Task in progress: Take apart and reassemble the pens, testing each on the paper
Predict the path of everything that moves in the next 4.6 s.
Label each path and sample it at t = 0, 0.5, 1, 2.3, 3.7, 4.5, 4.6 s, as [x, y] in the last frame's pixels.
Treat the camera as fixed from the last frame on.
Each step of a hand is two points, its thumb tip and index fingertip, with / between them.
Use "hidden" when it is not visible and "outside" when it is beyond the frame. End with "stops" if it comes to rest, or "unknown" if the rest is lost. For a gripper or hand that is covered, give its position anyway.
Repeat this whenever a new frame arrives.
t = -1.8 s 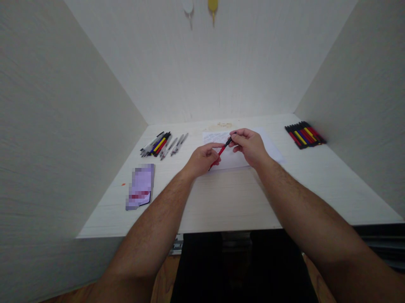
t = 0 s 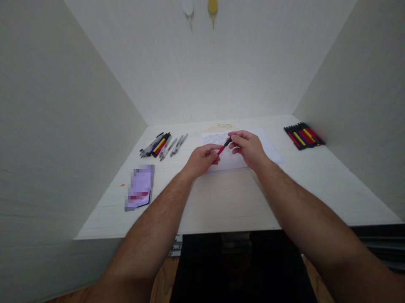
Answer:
left hand: [219, 153]/[223, 148] [220, 156]/[223, 152] [219, 155]/[222, 154] [218, 156]/[222, 157] stops

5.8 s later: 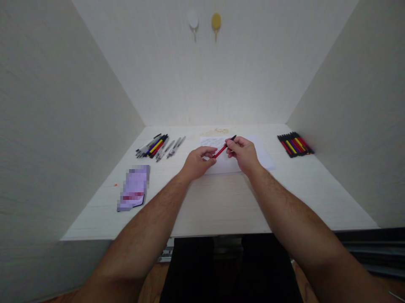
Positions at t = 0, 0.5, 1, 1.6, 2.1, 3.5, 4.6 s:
left hand: [216, 161]/[217, 150] [215, 160]/[217, 151] [213, 159]/[216, 152] [214, 161]/[217, 153] [212, 159]/[217, 152] [202, 161]/[206, 158] [202, 161]/[206, 157]
right hand: [227, 141]/[228, 144] [227, 141]/[228, 143] [227, 141]/[228, 144] [227, 142]/[231, 145] [227, 143]/[231, 146] [213, 160]/[213, 161] [214, 161]/[215, 164]

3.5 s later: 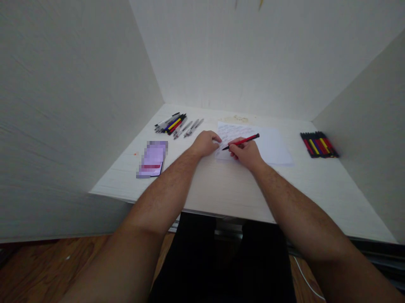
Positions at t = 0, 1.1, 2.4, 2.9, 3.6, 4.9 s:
left hand: [217, 146]/[222, 143] [217, 146]/[221, 143] [217, 146]/[221, 143] [217, 146]/[221, 143] [217, 146]/[221, 143] [232, 144]/[233, 143]
right hand: [230, 145]/[229, 146] [230, 147]/[230, 150] [229, 148]/[228, 150] [231, 146]/[231, 150] [231, 146]/[231, 149] [249, 130]/[258, 129]

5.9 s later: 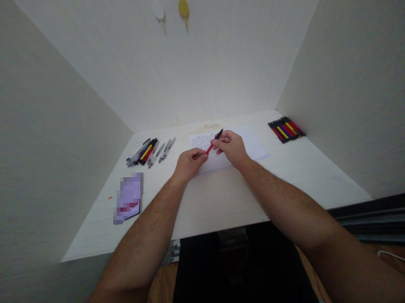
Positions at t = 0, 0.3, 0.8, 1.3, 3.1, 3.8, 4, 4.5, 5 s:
red pen with black grip: [212, 146] [213, 143] [216, 139] [219, 138] hidden [295, 125] stops
left hand: [208, 156]/[208, 156] [206, 156]/[207, 155] [206, 153]/[203, 152] [206, 152]/[205, 150] [194, 155]/[196, 154] stops

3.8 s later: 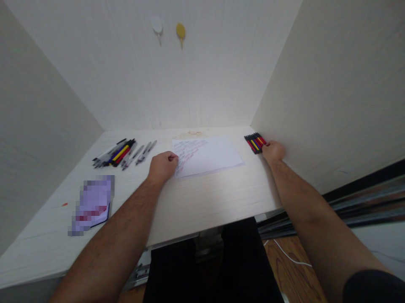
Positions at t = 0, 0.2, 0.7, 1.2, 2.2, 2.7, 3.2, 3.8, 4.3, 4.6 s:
right hand: [267, 147]/[266, 147] [266, 147]/[266, 146] [265, 147]/[265, 147] [265, 147]/[265, 147] [214, 145]/[214, 147] [246, 137]/[244, 138] [256, 140]/[255, 140] [256, 140]/[254, 141] [235, 140]/[233, 142] [214, 152]/[214, 154]

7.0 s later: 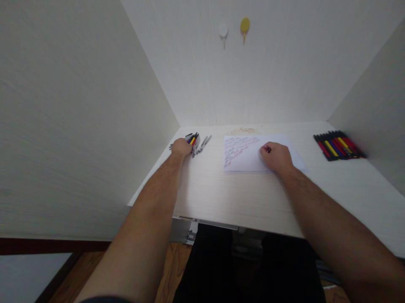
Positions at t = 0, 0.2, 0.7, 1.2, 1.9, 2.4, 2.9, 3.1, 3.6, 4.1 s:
yellow pen with black grip: [192, 141] [192, 141] [205, 132] [241, 150] stops
left hand: [190, 147]/[187, 147] [190, 146]/[187, 146] [203, 140]/[204, 142] [232, 155]/[233, 155] [236, 157]/[236, 153] [237, 157]/[236, 157] [235, 155]/[237, 153] [237, 159]/[237, 154] [235, 155]/[239, 152] [234, 156]/[239, 158]
right hand: [264, 150]/[262, 152] [264, 150]/[262, 152] [264, 150]/[262, 151] [258, 144]/[258, 144] [255, 136]/[258, 142] [254, 137]/[259, 143] [254, 136]/[258, 143] [255, 137]/[259, 143] [254, 137]/[257, 142] [254, 138]/[253, 137]

